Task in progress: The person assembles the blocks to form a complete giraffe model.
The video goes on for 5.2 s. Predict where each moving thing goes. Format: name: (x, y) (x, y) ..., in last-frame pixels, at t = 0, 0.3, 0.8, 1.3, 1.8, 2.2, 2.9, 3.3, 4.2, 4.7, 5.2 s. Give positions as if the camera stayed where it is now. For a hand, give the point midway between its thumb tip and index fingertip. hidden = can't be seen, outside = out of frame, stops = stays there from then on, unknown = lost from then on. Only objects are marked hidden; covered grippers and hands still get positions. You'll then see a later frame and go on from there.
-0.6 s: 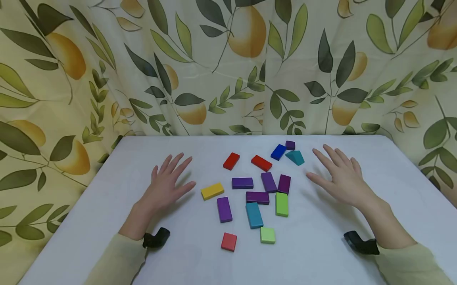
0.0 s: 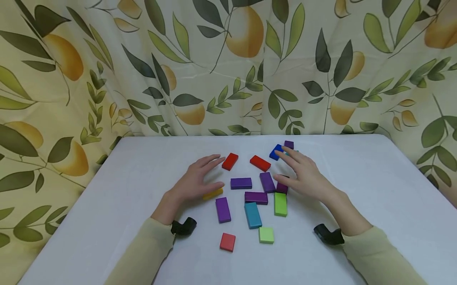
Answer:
dark magenta rectangular block: (256, 198) (256, 198) (256, 198) (256, 198) (256, 198) (255, 197) (249, 195) (247, 195) (242, 196) stops
left hand: (232, 171) (242, 175) (245, 182) (246, 185) (244, 185) (244, 186) (244, 187) (244, 187) (246, 192) stops
right hand: (283, 164) (272, 166) (263, 176) (263, 191) (266, 199) (265, 199) (259, 195) stops

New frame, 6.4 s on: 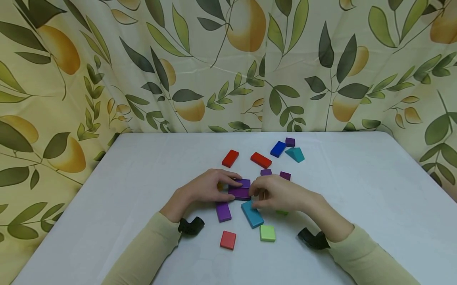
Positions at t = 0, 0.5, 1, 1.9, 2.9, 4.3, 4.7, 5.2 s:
violet rectangular block: (266, 173) (266, 173) (266, 173) (269, 179) (264, 180) (262, 196) stops
right hand: (258, 202) (257, 211) (265, 190) (272, 184) (274, 184) (272, 199) stops

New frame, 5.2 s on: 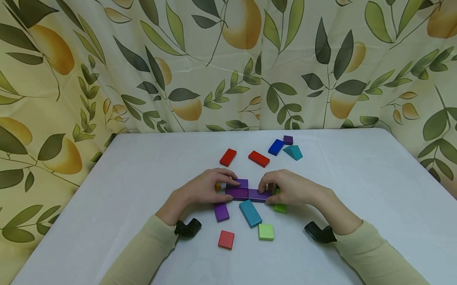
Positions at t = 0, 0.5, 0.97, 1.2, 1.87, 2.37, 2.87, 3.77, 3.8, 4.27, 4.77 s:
dark magenta rectangular block: hidden hidden (282, 183) (282, 183) (282, 181) (278, 178) (271, 177) (267, 180) (266, 180) (260, 184) (259, 184)
right hand: (269, 198) (270, 197) (277, 191) (281, 192) (286, 184) (284, 183) (276, 185) (276, 180) (276, 181) (270, 185) (269, 193)

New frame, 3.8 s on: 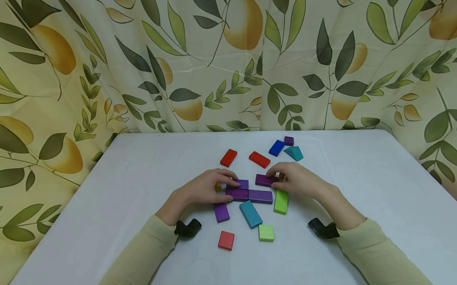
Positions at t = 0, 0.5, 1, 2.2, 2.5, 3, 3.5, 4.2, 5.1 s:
right hand: (276, 181) (270, 186) (270, 193) unknown

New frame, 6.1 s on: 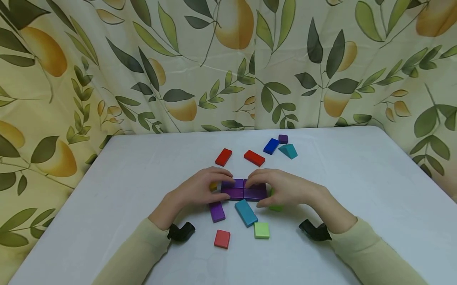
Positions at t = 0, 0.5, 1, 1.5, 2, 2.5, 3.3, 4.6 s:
teal rectangular block: (246, 212) (246, 213) (253, 215) (264, 215) stops
light green square block: (261, 230) (261, 230) (266, 234) (272, 236) stops
right hand: (258, 198) (249, 215) (256, 219) (267, 219) (269, 213) (267, 207) stops

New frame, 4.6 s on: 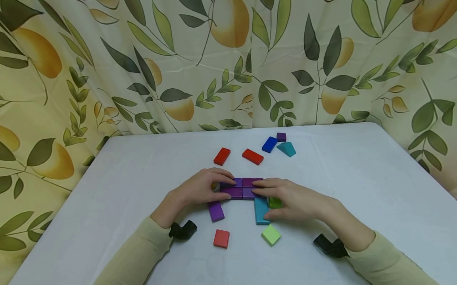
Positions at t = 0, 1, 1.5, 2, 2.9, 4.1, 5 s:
left hand: (241, 191) (240, 191) (240, 191) (241, 192) (240, 196) (223, 214) (226, 222)

